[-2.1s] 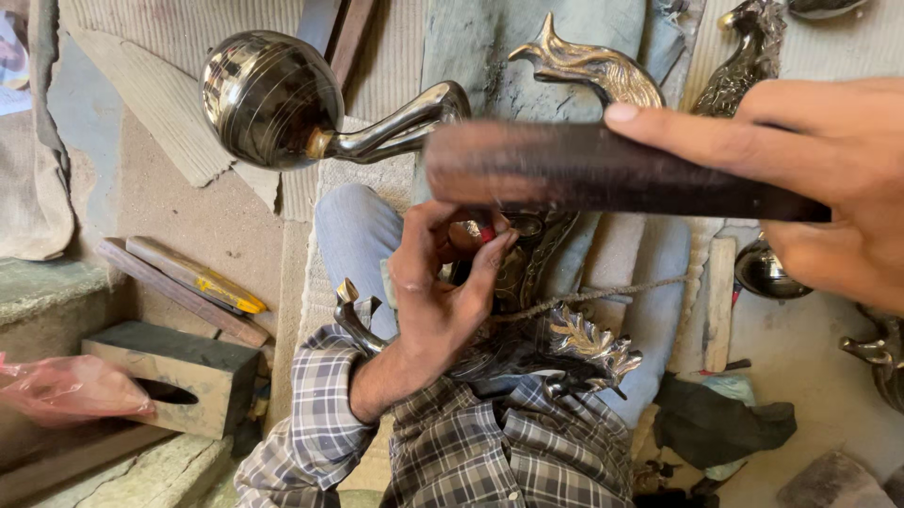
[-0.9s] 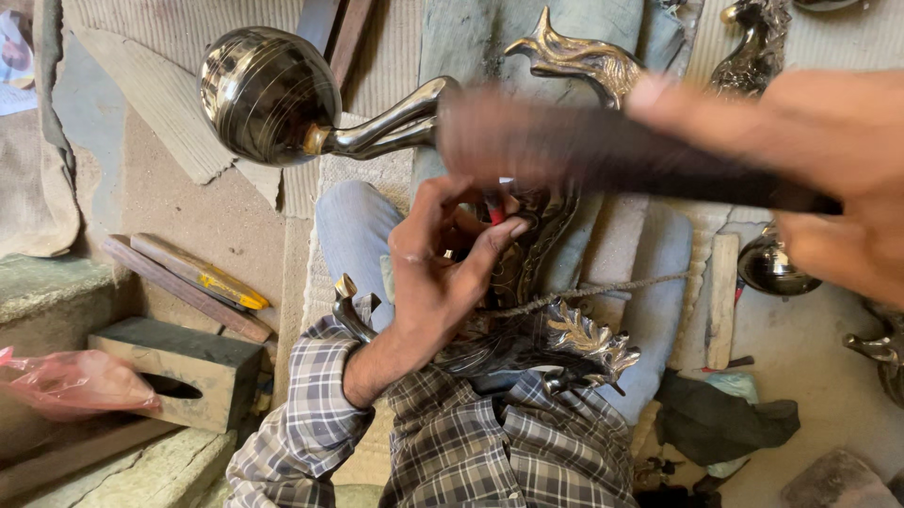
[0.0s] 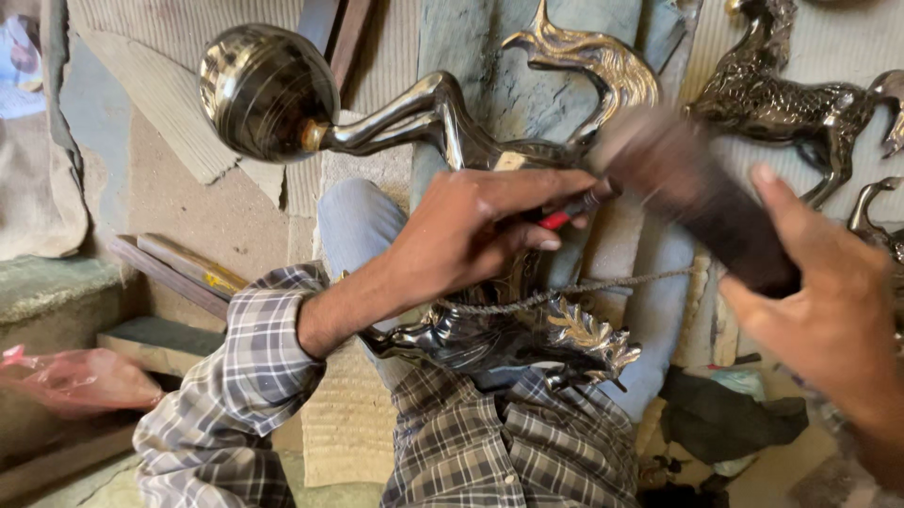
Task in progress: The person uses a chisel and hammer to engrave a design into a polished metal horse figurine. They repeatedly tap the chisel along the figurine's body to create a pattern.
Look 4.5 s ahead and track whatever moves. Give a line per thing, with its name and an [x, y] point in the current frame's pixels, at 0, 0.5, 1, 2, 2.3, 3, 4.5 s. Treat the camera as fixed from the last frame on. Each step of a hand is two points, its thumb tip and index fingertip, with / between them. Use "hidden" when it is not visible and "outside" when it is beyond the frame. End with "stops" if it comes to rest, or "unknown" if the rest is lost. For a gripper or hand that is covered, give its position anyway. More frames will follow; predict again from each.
dark wooden mallet: [699, 198] [764, 242] [748, 295] [854, 153] [701, 137] [718, 211] [754, 356]
small chisel with red band: [568, 214] [587, 238] [555, 203] [515, 216] [526, 215] [574, 223] [601, 290]
left hand: [550, 229]/[587, 190] [557, 255]/[613, 217] [547, 223]/[590, 190] [526, 233]/[508, 175] [525, 238]/[522, 176] [559, 237]/[602, 192] [568, 296]/[651, 294]
right hand: [715, 275]/[774, 167] [677, 307]/[751, 245] [659, 319]/[715, 295] [754, 260]/[768, 233] [753, 261]/[745, 150] [724, 303]/[767, 206] [667, 337]/[790, 344]

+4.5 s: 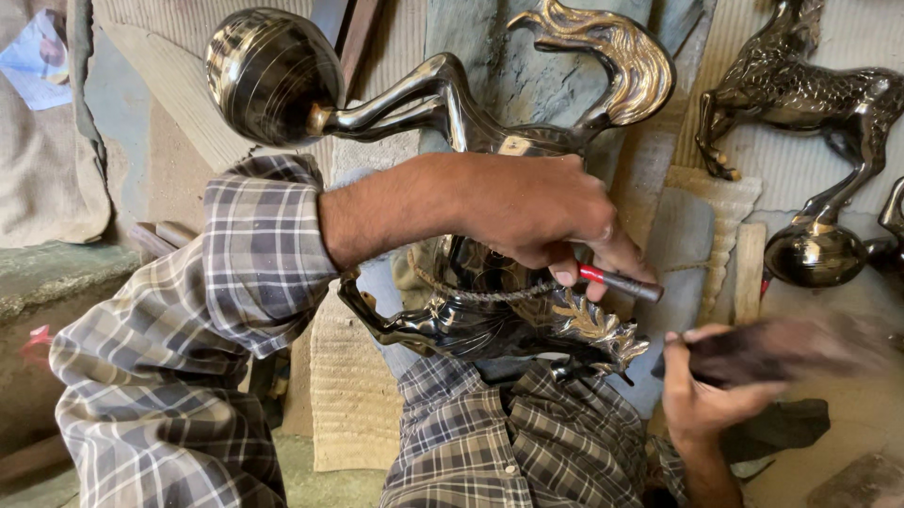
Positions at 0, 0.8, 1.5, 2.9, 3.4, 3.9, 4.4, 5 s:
dark wooden mallet: [770, 353] [695, 309] [798, 304] [820, 205] [722, 82] [600, 91] [695, 103] [813, 282]
small chisel with red band: [607, 279] [602, 268] [584, 248] [536, 191] [494, 186] [476, 200] [525, 198] [581, 245]
left hand: [573, 285]/[659, 285] [569, 269]/[652, 265] [550, 243]/[630, 234] [536, 215]/[556, 149] [508, 210]/[489, 138] [493, 215]/[464, 165] [532, 219]/[534, 159] [555, 249]/[621, 227]
right hand: [679, 332]/[809, 341] [674, 321]/[780, 317] [684, 338]/[754, 327] [745, 219]/[769, 195] [734, 189]/[717, 33] [738, 148]/[660, 14] [744, 207]/[741, 84] [715, 313]/[798, 277]

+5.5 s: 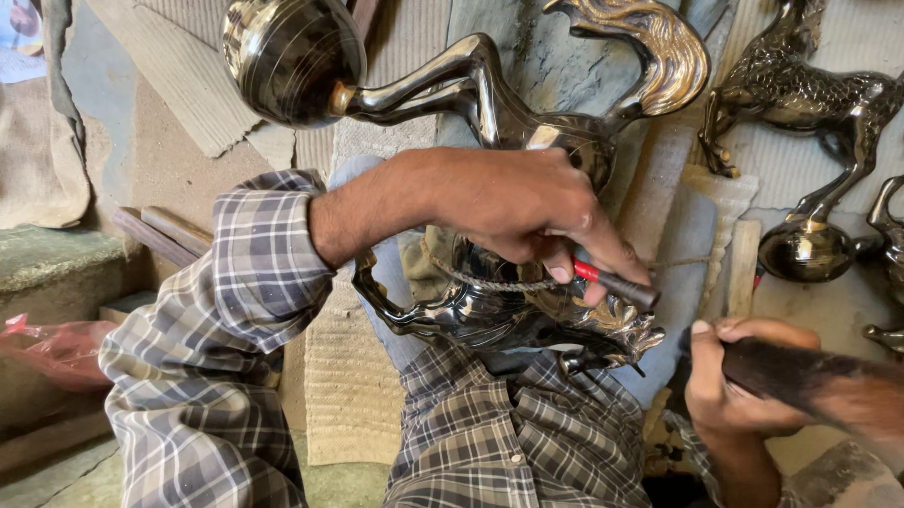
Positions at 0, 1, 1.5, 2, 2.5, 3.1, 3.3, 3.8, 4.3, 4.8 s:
dark wooden mallet: [812, 384] hidden hidden hidden hidden hidden hidden hidden hidden [829, 359]
small chisel with red band: [603, 279] hidden hidden hidden hidden [462, 297] [469, 274] [428, 191] [505, 250] [539, 238]
thin twisted rope: [544, 285] [544, 285] [544, 285] [544, 285] [544, 285] [578, 280] [576, 272] [587, 230] [656, 233] [656, 233]
left hand: [568, 261]/[644, 279] [395, 307]/[399, 331] [401, 306]/[406, 323] [400, 306]/[398, 331] [329, 264]/[337, 288] [458, 277]/[454, 264] [467, 247]/[443, 245] [430, 200]/[423, 178] [507, 264]/[514, 214] [548, 264]/[554, 202]
right hand: [694, 326]/[803, 319] [653, 358]/[680, 354] [655, 367]/[676, 361] [653, 362]/[673, 353] [651, 334]/[669, 316] [665, 250]/[688, 216] [690, 211]/[697, 195] [733, 224]/[760, 197] [661, 315]/[706, 272] [813, 370]/[831, 303]

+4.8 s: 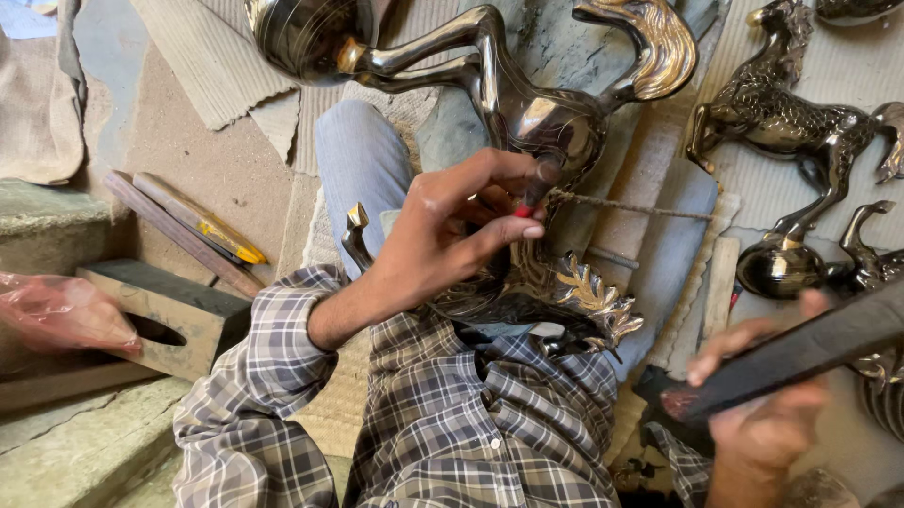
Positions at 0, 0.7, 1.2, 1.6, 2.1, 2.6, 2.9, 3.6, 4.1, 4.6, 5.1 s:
dark wooden mallet: [798, 353] [788, 273] [816, 352] [754, 250] [681, 156] [646, 191] [721, 196] [694, 256] [742, 216] [648, 172] [581, 121]
small chisel with red band: [530, 203] [576, 225] [579, 239] [580, 240] [514, 217] [499, 229] [555, 217] [575, 245] [568, 234] [520, 218] [468, 227]
left hand: [536, 231]/[546, 168] [558, 242]/[611, 197] [547, 244]/[627, 209] [543, 243]/[618, 212] [518, 225]/[514, 179] [513, 228]/[492, 184] [532, 229]/[569, 188] [537, 240]/[614, 220] [541, 242]/[588, 209] [516, 235]/[522, 173] [491, 237]/[460, 199]
right hand: [783, 362]/[802, 301] [688, 328]/[739, 303] [749, 326]/[782, 318] [720, 308]/[762, 254] [758, 256]/[730, 160] [771, 231]/[713, 151] [750, 281]/[746, 183] [714, 308]/[769, 262] [699, 296]/[738, 221] [726, 250]/[716, 191] [706, 190]/[633, 79]

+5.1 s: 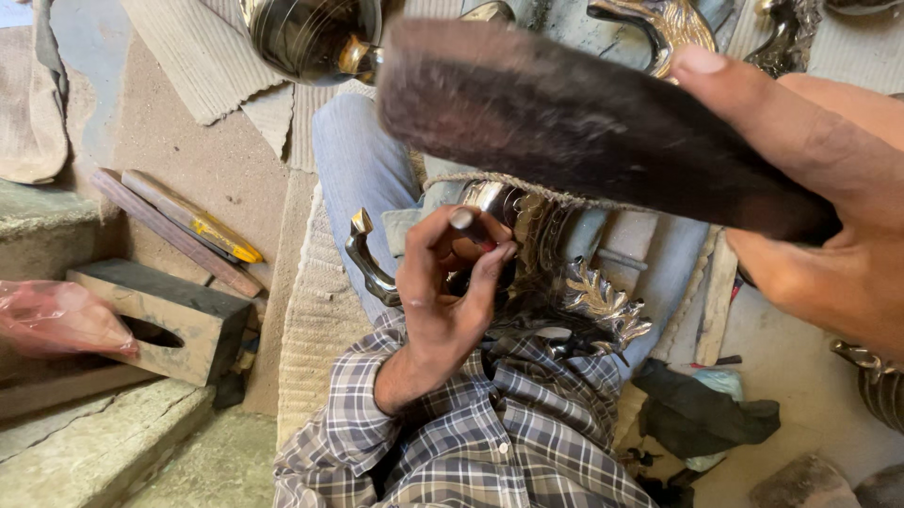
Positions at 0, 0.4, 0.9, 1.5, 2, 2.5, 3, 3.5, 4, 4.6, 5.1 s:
dark wooden mallet: [600, 130] [586, 202] [586, 145] [663, 123] [679, 220] [777, 320] [724, 309] [782, 374] [682, 306] [812, 267] [688, 126]
small chisel with red band: [477, 236] [482, 243] [484, 229] [531, 224] [562, 241] [597, 289] [621, 263] [604, 281] [600, 269] [570, 217] [511, 212]
left hand: [500, 244]/[470, 207] [499, 245]/[453, 220] [511, 239]/[468, 208] [540, 238]/[530, 183] [541, 238]/[586, 206] [575, 295]/[648, 281] [583, 271]/[663, 261] [575, 280]/[654, 284] [561, 267]/[643, 269] [545, 227]/[593, 184] [517, 220]/[503, 170]
right hand: [729, 201]/[661, 90] [766, 221]/[608, 176] [748, 226]/[629, 147] [742, 229]/[717, 109] [733, 294]/[774, 191] [679, 333]/[771, 319] [655, 342]/[739, 307] [674, 340]/[794, 352] [676, 327]/[783, 321] [714, 270]/[775, 241] [751, 222]/[703, 127]

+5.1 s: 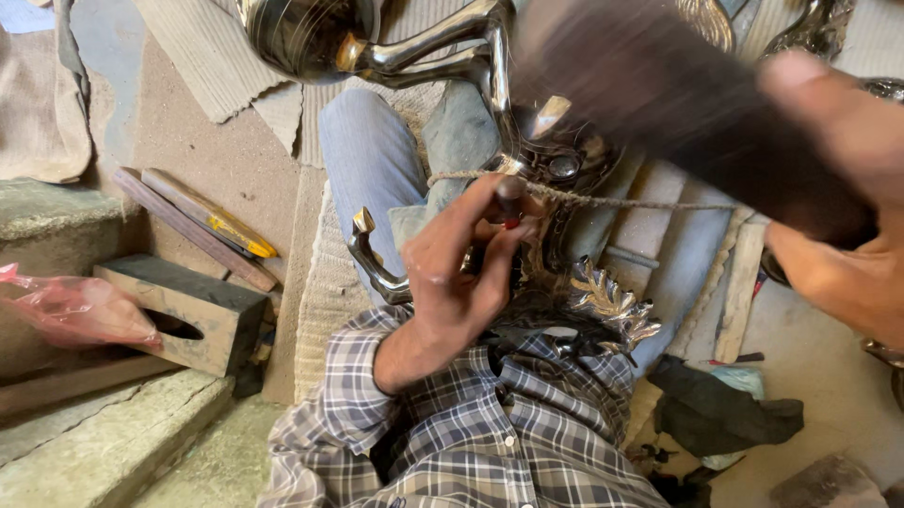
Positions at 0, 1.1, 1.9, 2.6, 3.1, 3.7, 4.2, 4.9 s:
dark wooden mallet: [699, 120] [583, 191] [601, 214] [654, 176] [860, 151] [823, 254] [708, 207] [662, 164]
small chisel with red band: [511, 212] hidden hidden [515, 219] [579, 216] [602, 242] [522, 218] [533, 218]
left hand: [518, 219]/[502, 170] [503, 234]/[434, 209] [489, 252]/[441, 249] [526, 227]/[512, 194] [558, 228]/[603, 182] [574, 248]/[636, 221] [535, 229]/[518, 181] [533, 230]/[526, 184]
right hand: [768, 220]/[714, 122] [791, 208]/[609, 150] [757, 230]/[619, 179] [786, 196]/[698, 122] [749, 264]/[783, 213] [705, 297]/[793, 240] [725, 268]/[775, 201] [768, 246]/[719, 155]

